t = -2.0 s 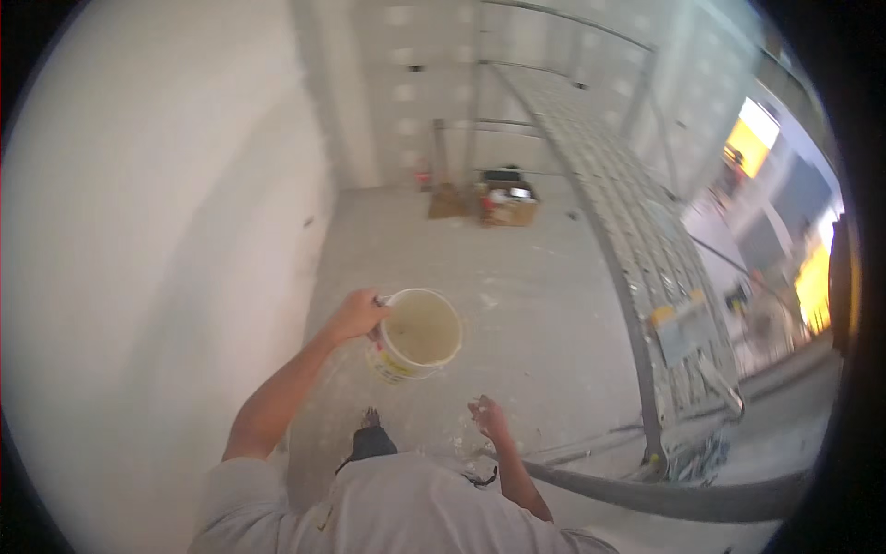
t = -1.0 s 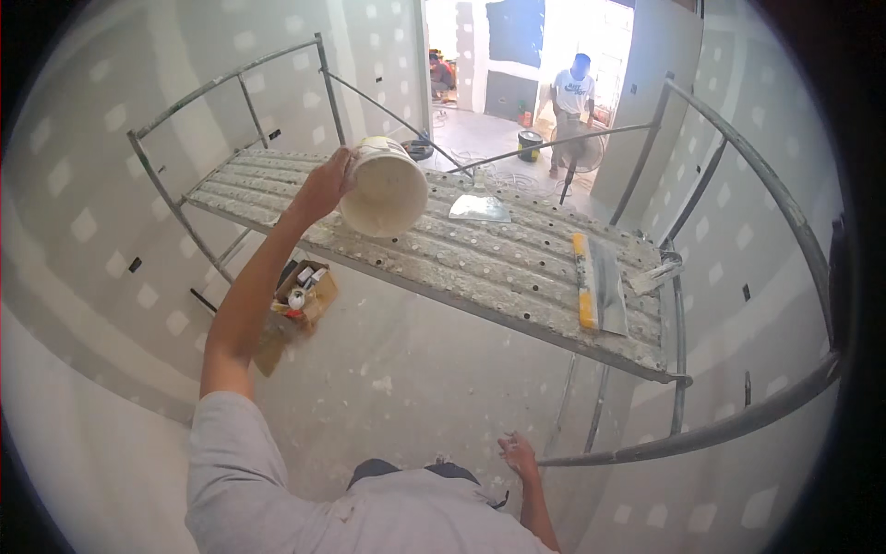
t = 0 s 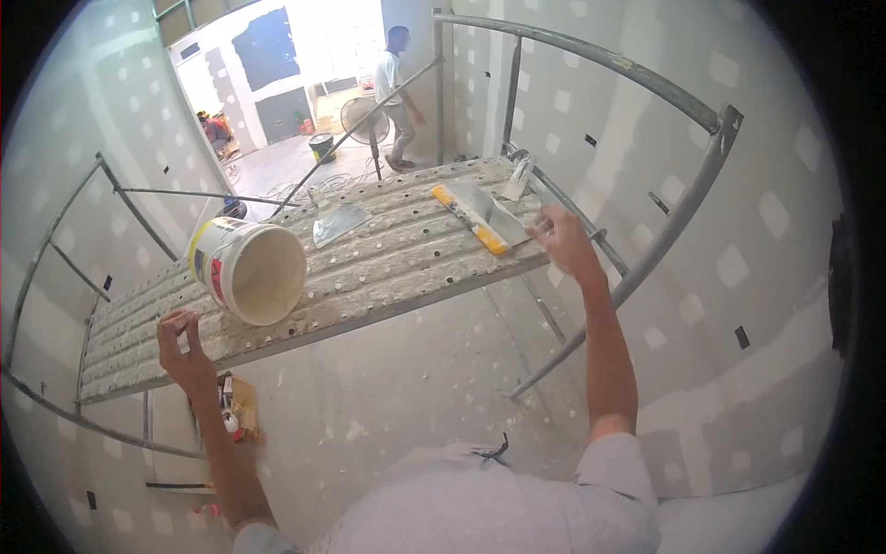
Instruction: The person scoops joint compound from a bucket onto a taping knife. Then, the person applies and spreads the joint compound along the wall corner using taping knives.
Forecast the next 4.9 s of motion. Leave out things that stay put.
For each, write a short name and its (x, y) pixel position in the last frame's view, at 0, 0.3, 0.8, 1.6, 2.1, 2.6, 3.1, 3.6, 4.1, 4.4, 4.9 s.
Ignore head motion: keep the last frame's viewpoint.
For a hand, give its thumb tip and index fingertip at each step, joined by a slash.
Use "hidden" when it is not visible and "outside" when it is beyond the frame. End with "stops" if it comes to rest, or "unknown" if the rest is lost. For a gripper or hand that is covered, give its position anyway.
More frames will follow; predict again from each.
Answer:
white joint compound bucket: (249, 269) (249, 269) (249, 269) (249, 269) (249, 269) (262, 266) (272, 258) (281, 256) (280, 256) (271, 261) (266, 265)
wide yellow-handled skimming blade: (479, 217) (479, 217) (479, 217) (450, 237) (139, 321) (229, 160) (260, 171) (272, 168) (266, 167) (258, 176) (223, 178)
narrow compound-covered putty knife: (518, 179) (518, 179) (513, 184) (556, 162) (410, 291) (294, 247) (300, 247) (304, 280) (300, 301) (297, 317) (305, 297)
left hand: (192, 314)/(189, 315) (244, 345)/(239, 349) (452, 241)/(428, 234) (446, 241)/(403, 225) (120, 356)/(134, 333) (200, 149)/(226, 161) (241, 155)/(260, 173) (255, 151)/(268, 171) (247, 147)/(265, 162) (235, 156)/(253, 172) (184, 177)/(215, 179)
right hand: (530, 227)/(540, 213) (548, 169)/(546, 154) (519, 161)/(508, 155) (552, 185)/(563, 165) (440, 309)/(442, 293) (338, 253)/(311, 236) (341, 256)/(317, 236) (327, 286)/(317, 261) (309, 305)/(308, 272) (293, 301)/(293, 302) (333, 294)/(333, 302)

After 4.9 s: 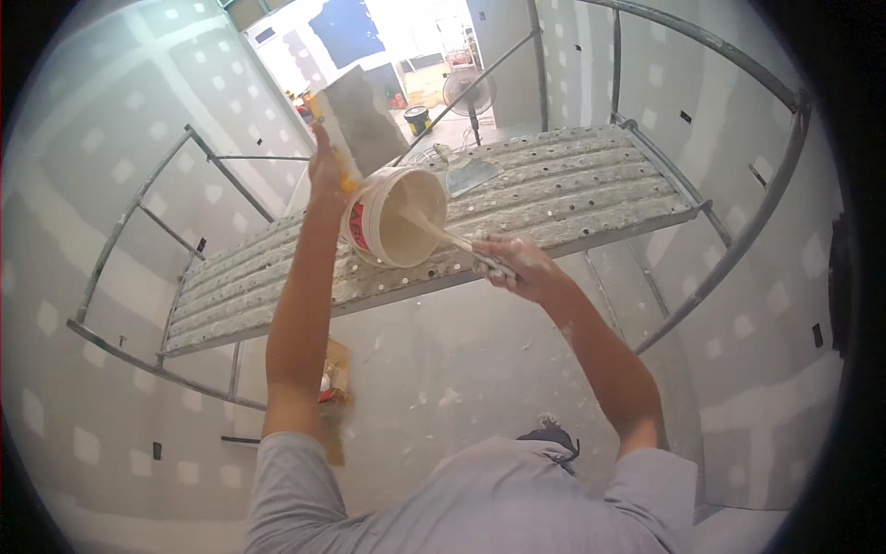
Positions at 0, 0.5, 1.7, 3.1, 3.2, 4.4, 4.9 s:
white joint compound bucket: (395, 215) (382, 212) (382, 212) (382, 212) (382, 212) (387, 220) (431, 192)
wide yellow-handled skimming blade: (356, 125) (429, 280) (379, 437) (343, 386) (331, 378) (325, 155) (413, 112)
narrow compound-covered putty knife: (450, 238) (534, 194) (520, 351) (416, 226) (414, 221) (452, 239) (483, 175)
left hand: (312, 123)/(343, 128) (383, 285)/(406, 278) (364, 468)/(363, 446) (343, 423)/(326, 414) (333, 413)/(317, 404) (307, 153)/(318, 153) (365, 98)/(369, 105)
right hand: (478, 237)/(475, 246) (554, 249)/(554, 221) (550, 369)/(539, 357) (449, 240)/(440, 235) (448, 238)/(440, 234) (484, 258)/(478, 240) (494, 197)/(474, 180)

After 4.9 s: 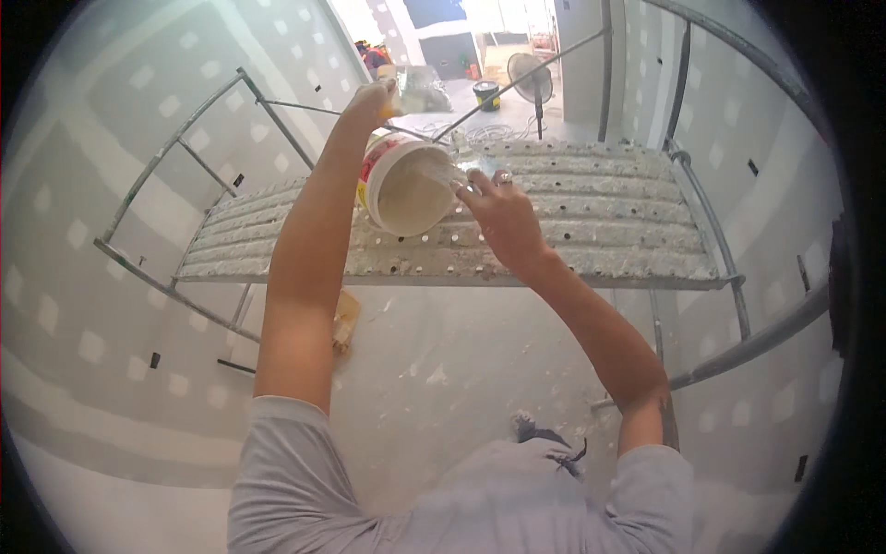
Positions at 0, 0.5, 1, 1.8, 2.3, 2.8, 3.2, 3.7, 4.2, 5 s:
white joint compound bucket: (407, 183) (389, 176) (400, 178) (333, 220) (336, 222) (328, 224) (340, 218) (344, 215) (335, 211) (353, 207)
wide yellow-handled skimming blade: (413, 91) (406, 95) (413, 94) (318, 116) (300, 131) (289, 133) (308, 124) (318, 116) (301, 112) (310, 111)
narrow compound-covered putty knife: (450, 179) (429, 159) (430, 189) (353, 229) (320, 238) (335, 218) (342, 218) (339, 213) (331, 197) (342, 187)
left hand: (361, 74)/(367, 80) (388, 82)/(391, 94) (387, 82)/(391, 92) (291, 111)/(308, 117) (278, 131)/(297, 132) (265, 137)/(285, 132) (287, 122)/(303, 125) (296, 113)/(305, 118) (283, 113)/(290, 115) (285, 112)/(293, 112)
right hand: (459, 204)/(438, 184) (444, 173)/(421, 152) (432, 204)/(432, 193) (368, 241)/(371, 229) (324, 275)/(322, 266) (351, 243)/(344, 220) (352, 248)/(353, 244) (346, 230)/(348, 226) (330, 234)/(329, 220) (340, 218)/(338, 211)

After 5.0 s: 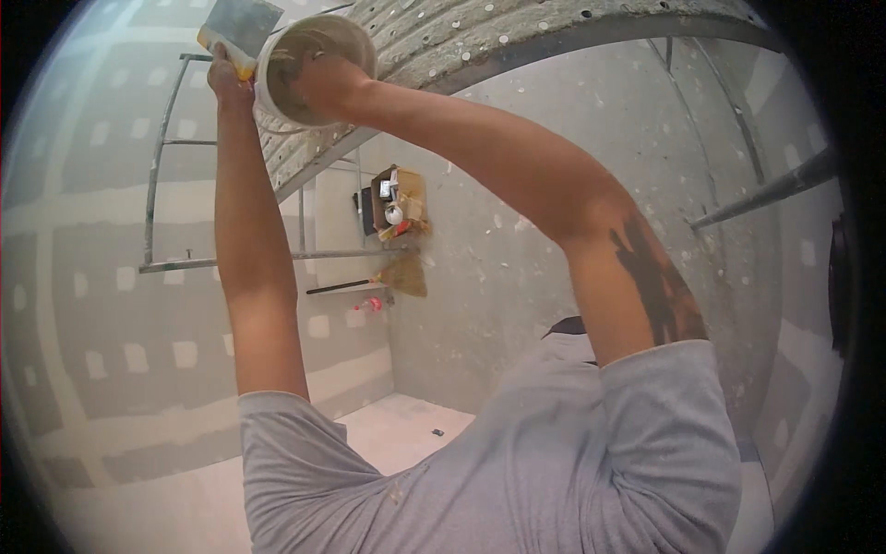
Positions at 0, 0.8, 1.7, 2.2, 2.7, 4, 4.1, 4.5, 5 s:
white joint compound bucket: (314, 71) (309, 92) (305, 90) (305, 86) (318, 67) (307, 67) (310, 62) (300, 68) (300, 68)
wide yellow-handled skimming blade: (238, 28) (228, 62) (231, 48) (224, 96) (234, 60) (232, 97) (235, 106) (330, 195) (360, 187)
narrow compound-covered putty knife: (295, 61) (286, 86) (293, 105) (290, 86) (329, 45) (349, 69) (361, 57) (385, 53) (378, 125)
left hand: (214, 45)/(226, 39) (207, 67)/(224, 54) (210, 58)/(230, 54) (210, 111)/(224, 97) (214, 82)/(229, 68) (218, 115)/(232, 96) (220, 129)/(231, 110) (299, 218)/(313, 202) (329, 206)/(347, 184)
right hand: (308, 88)/(306, 83) (307, 94)/(308, 94) (320, 115)/(321, 114) (309, 105)/(310, 105) (345, 42)/(332, 34) (348, 60)/(354, 70) (360, 48)/(366, 61) (404, 46)/(417, 58) (415, 146)/(380, 124)

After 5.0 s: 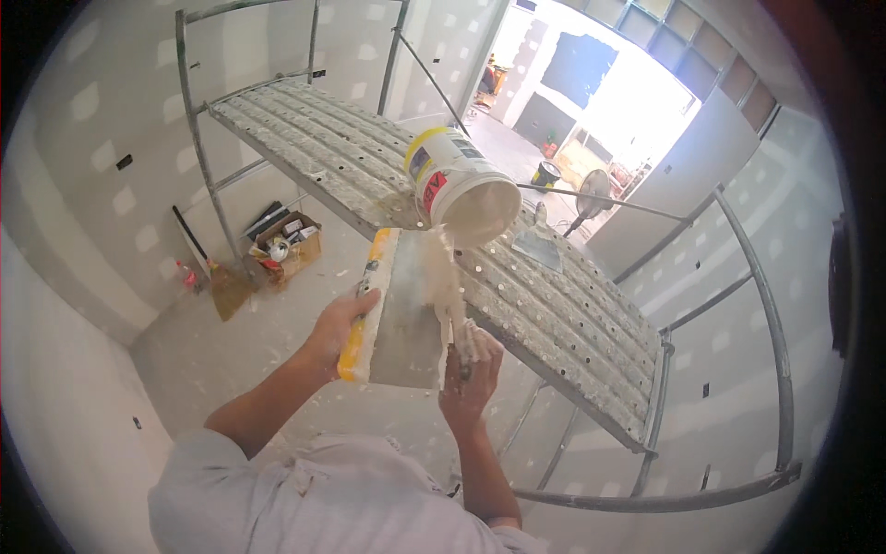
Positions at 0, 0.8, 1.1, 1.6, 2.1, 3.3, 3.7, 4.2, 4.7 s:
wide yellow-handled skimming blade: (399, 307) (356, 282) (339, 289) (299, 340) (293, 422) (278, 548) outside (299, 539) (338, 551)
narrow compound-covered putty knife: (454, 305) (453, 324) (498, 263) (489, 265) (489, 265) hidden hidden hidden hidden
flared steel taping knife: (539, 245) (539, 245) (539, 245) (539, 245) (547, 233) (291, 464) (258, 520) (277, 514) (261, 463)
left hand: (376, 291)/(387, 286) (330, 271)/(348, 271) (306, 277)/(317, 267) (269, 333)/(280, 320) (273, 435)/(267, 414) outside outside outside/(306, 548) outside
right hand: (457, 344)/(472, 325) (475, 363)/(471, 347) (496, 289)/(509, 277) (565, 239)/(568, 224) (567, 221)/(557, 212) (297, 440)/(298, 443) (271, 502)/(278, 505) (268, 482)/(259, 498) (261, 436)/(264, 439)

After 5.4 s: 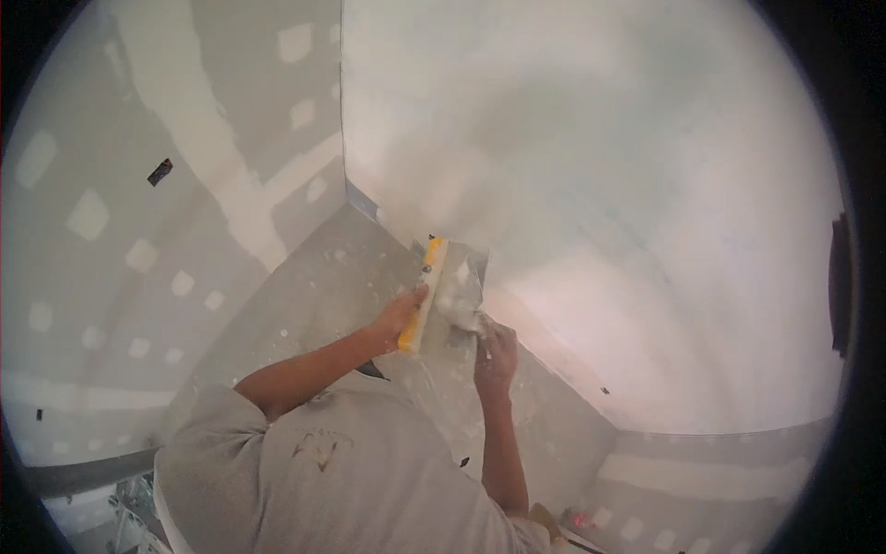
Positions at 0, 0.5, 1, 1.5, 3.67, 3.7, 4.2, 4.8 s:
wide yellow-handled skimming blade: (444, 294) (424, 285) (416, 295) (385, 286) (342, 256) (342, 255) (357, 251) (355, 254)
flared steel taping knife: (461, 302) (502, 341) (473, 275) (442, 305) (411, 253) (408, 251) (407, 235) (401, 242)
left hand: (426, 285)/(437, 291) (409, 280)/(404, 265) (398, 294)/(389, 277) (363, 277)/(380, 280) (331, 260)/(339, 262) (333, 255)/(341, 257) (346, 247)/(350, 248) (350, 250)/(350, 250)
right hand: (485, 333)/(491, 315) (511, 370)/(508, 371) (475, 314)/(468, 313) (465, 342)/(465, 322) (398, 265)/(403, 265) (397, 260)/(402, 261) (392, 248)/(397, 246) (388, 253)/(392, 250)

